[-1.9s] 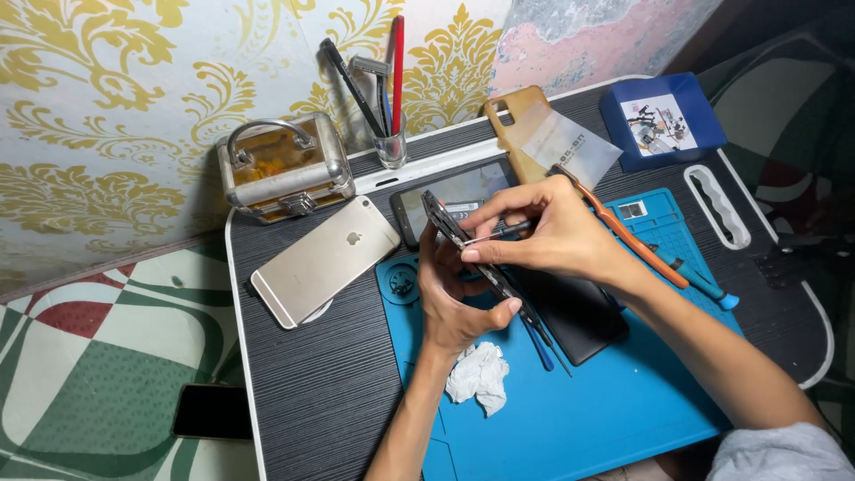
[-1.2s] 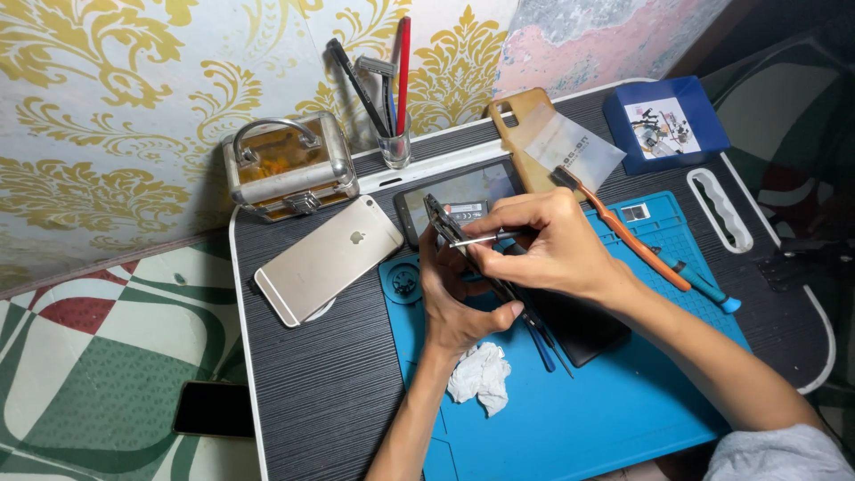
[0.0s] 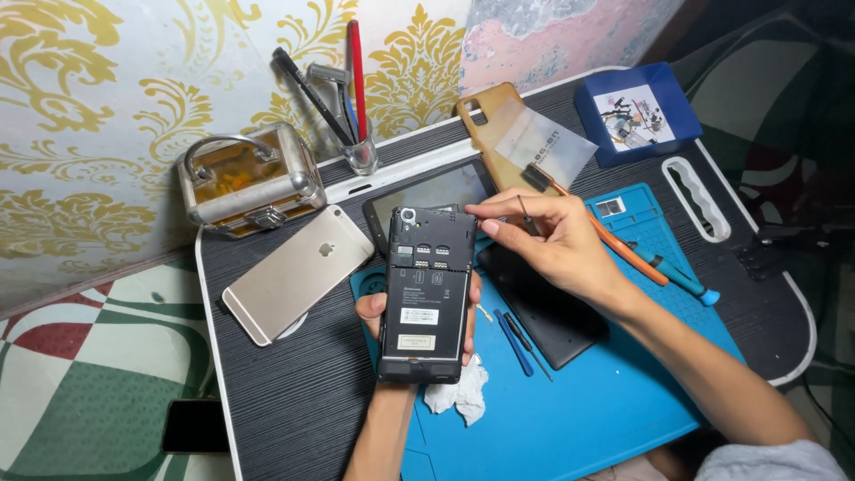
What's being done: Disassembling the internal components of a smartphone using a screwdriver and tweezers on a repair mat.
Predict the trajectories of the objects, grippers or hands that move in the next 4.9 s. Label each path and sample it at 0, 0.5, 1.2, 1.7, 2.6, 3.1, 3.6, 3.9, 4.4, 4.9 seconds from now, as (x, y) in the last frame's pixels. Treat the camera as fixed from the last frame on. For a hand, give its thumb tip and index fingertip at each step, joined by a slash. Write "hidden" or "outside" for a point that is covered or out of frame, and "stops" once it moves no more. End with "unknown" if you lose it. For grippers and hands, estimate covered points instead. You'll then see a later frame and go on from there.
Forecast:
black smartphone body with green circuit board: (426, 295) (423, 300) (429, 296) (437, 297) (439, 304) (436, 301) (442, 296) (444, 299) (433, 296) (439, 291)
black plastic phone midframe: (432, 249) (430, 257) (440, 254) (436, 256) (435, 261) (433, 257) (439, 253) (441, 256) (430, 252) (471, 255)
small black precision screwdriver: (529, 223) (538, 236) (542, 239) (527, 250) (514, 242) (508, 239) (521, 230) (522, 231) (511, 235) hidden
left hand: (375, 292)/(487, 283) (368, 297)/(479, 291) (382, 294)/(478, 288) (408, 313)/(464, 270) (408, 325)/(469, 297) (403, 317)/(469, 287) (400, 296)/(475, 278) (399, 286)/(471, 265) (389, 289)/(462, 260) (406, 254)/(487, 308)
right hand: (482, 224)/(468, 207) (479, 270)/(478, 221) (480, 267)/(484, 219) (464, 283)/(471, 235) (462, 289)/(475, 261) (462, 291)/(474, 261) (470, 283)/(474, 250) (474, 286)/(474, 254) (466, 289)/(469, 258) (503, 277)/(466, 203)

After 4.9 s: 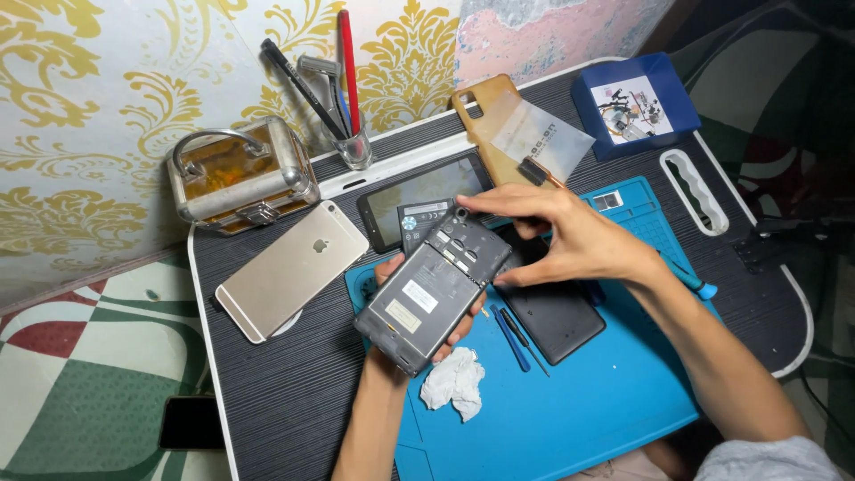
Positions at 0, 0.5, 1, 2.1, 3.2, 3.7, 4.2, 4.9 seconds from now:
black smartphone body with green circuit board: (433, 290) (442, 269) (421, 248) (442, 254) (445, 251) (436, 255) (438, 247) (428, 252)
black plastic phone midframe: (465, 253) (485, 258) (457, 263) (459, 270) (461, 267) (453, 269) (457, 266) (448, 267)
left hand: (399, 253)/(482, 306) (380, 252)/(458, 235) (485, 306)/(421, 221) (479, 300)/(444, 250) (498, 306)/(441, 235) (491, 298)/(439, 237) (489, 299)/(437, 242) (484, 291)/(432, 240)
right hand: (497, 275)/(458, 200) (504, 297)/(471, 218) (475, 304)/(456, 237) (474, 294)/(466, 280) (477, 294)/(475, 287) (475, 288)/(465, 282) (473, 288)/(480, 294) (466, 295)/(463, 287)

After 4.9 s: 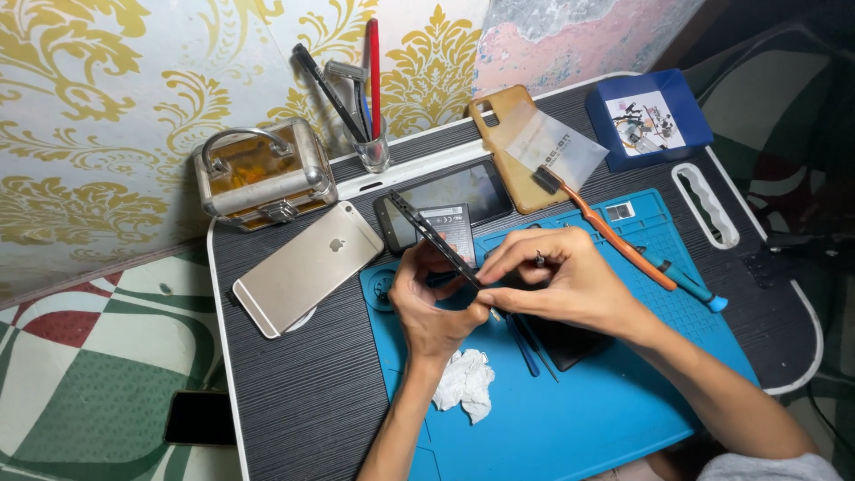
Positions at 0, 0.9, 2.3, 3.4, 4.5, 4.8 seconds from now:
black smartphone body with green circuit board: (445, 253) (423, 259) (410, 274) (407, 274) (410, 270) (409, 267)
small black precision screwdriver: (540, 261) (530, 266) (526, 302) (522, 303) (530, 298) (531, 297)
left hand: (497, 294)/(447, 243) (485, 293)/(428, 241) (477, 285)/(400, 252) (482, 288)/(404, 249) (485, 292)/(409, 251) (481, 283)/(408, 246)
right hand: (482, 295)/(480, 287) (496, 272)/(487, 285) (484, 288)/(481, 293) (473, 290)/(477, 291) (476, 313)/(472, 308) (482, 285)/(493, 290)

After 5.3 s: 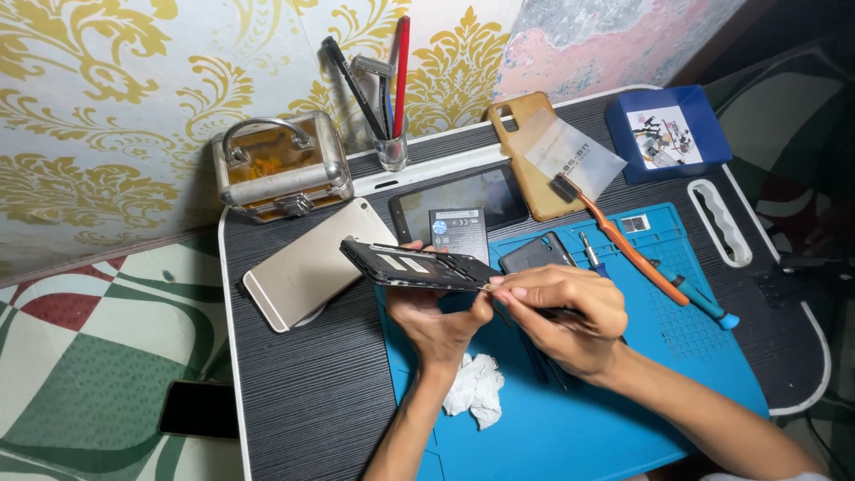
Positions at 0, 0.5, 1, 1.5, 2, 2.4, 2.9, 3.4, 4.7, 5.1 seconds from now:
black smartphone body with green circuit board: (423, 269) (423, 271) (423, 271) (424, 271) (438, 251) (439, 260) (462, 261) (456, 261) (448, 259) (433, 257)
black plastic phone midframe: (464, 270) (463, 272) (463, 273) (465, 271) (475, 268) (470, 290) (483, 303) (504, 260) (569, 154) (535, 175)
small black precision screwdriver: (552, 311) (552, 321) (554, 313) (480, 298) (538, 296) (515, 239) hidden hidden (580, 195) (575, 204)
left hand: (494, 284)/(420, 246) (497, 288)/(424, 248) (501, 287)/(428, 253) (514, 307)/(433, 248) (481, 293)/(453, 223) (447, 317)/(463, 219) (442, 295)/(476, 227) (435, 281)/(482, 239) (399, 247)/(481, 234) (386, 248)/(458, 223)
right hand: (498, 290)/(509, 301) (495, 294)/(506, 307) (500, 294)/(509, 304) (488, 321)/(485, 313) (498, 293)/(509, 287) (528, 234)/(524, 218) (500, 337)/(483, 275) (526, 314)/(507, 234) (619, 142)/(566, 149) (569, 161)/(546, 180)

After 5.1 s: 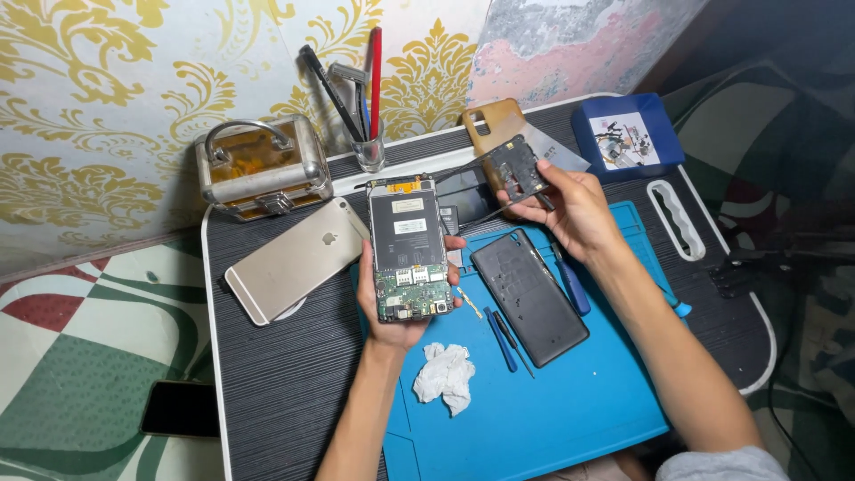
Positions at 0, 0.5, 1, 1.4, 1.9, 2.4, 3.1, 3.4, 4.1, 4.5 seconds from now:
black smartphone body with green circuit board: (410, 250) (429, 258) (458, 291) (480, 272) (498, 285) (509, 311) (506, 305) (496, 304) (458, 302) (456, 298)
black plastic phone midframe: (505, 172) (500, 188) stops
left hand: (366, 241)/(434, 218) (388, 239)/(466, 238) (414, 243)/(500, 266) (394, 238)/(491, 276) (442, 252)/(453, 251) (506, 286)/(507, 243) (505, 278)/(510, 243) (495, 280)/(506, 255) (455, 279)/(467, 270) (452, 274)/(464, 270)
right hand: (536, 160)/(516, 178) (536, 188)/(536, 174) (461, 216)/(446, 200) (499, 237)/(490, 231) (530, 313)/(535, 298) (558, 250)/(550, 221) (519, 239)/(513, 228) (509, 231)/(504, 220) (529, 277)/(526, 264) (534, 280)/(526, 270)

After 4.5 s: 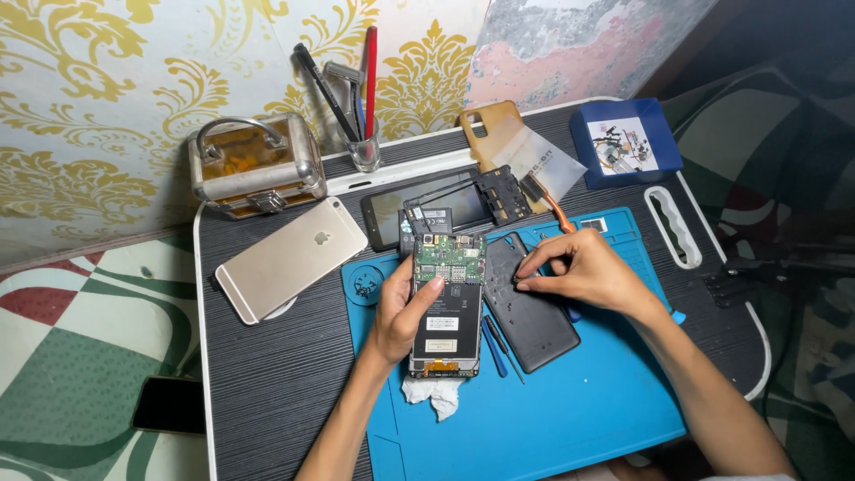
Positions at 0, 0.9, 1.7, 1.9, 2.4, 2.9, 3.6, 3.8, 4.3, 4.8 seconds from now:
small black precision screwdriver: hidden (583, 214) (591, 230) (593, 235) (600, 247) (549, 318) (489, 401) stops
large blue-handled screwdriver: (570, 307) (570, 307) (570, 307) (570, 307) (570, 307) (570, 307) (570, 307) (570, 307) (564, 296) (554, 242)
left hand: (443, 282)/(456, 277) (440, 281)/(455, 264) (441, 283)/(455, 258) (440, 281)/(455, 257) (438, 276)/(450, 259) (437, 277)/(448, 263) (438, 279)/(450, 265) (442, 281)/(454, 263) (451, 287)/(456, 277) (453, 286)/(455, 274)
right hand: (526, 288)/(519, 278) (584, 218)/(555, 185) (529, 289)/(519, 284) (557, 248)/(521, 232) (589, 272)/(548, 245) (491, 402)/(483, 382) (602, 298)/(568, 270) (605, 284)/(552, 276) (585, 288)/(564, 283) (552, 251)/(564, 225)

